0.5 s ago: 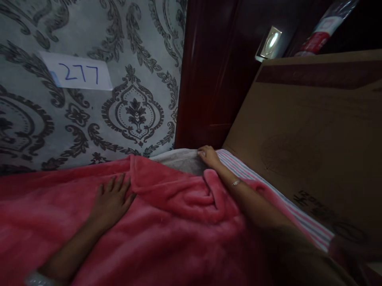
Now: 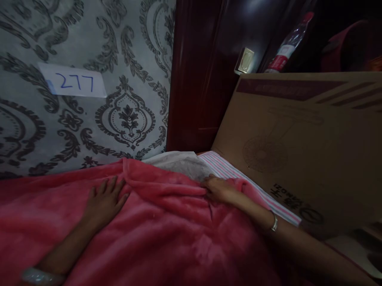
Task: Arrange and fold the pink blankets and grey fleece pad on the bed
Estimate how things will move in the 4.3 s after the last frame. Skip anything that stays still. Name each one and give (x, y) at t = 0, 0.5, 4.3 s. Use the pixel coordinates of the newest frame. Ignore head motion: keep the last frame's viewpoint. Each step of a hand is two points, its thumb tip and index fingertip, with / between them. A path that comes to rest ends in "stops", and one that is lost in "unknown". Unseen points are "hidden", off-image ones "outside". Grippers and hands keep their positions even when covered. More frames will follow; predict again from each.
pink fleece blanket: (155, 226) (153, 209) outside
right hand: (206, 193)/(200, 191) (205, 139)/(208, 132) outside

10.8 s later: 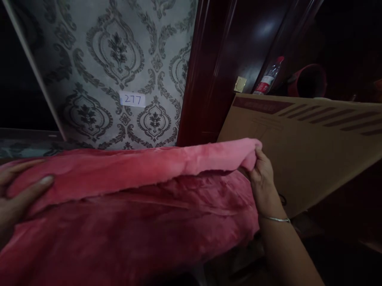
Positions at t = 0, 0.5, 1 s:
pink fleece blanket: (137, 173) (132, 191) (113, 220)
right hand: (252, 146)/(248, 145) (249, 133)/(257, 124) (167, 201)/(173, 163)

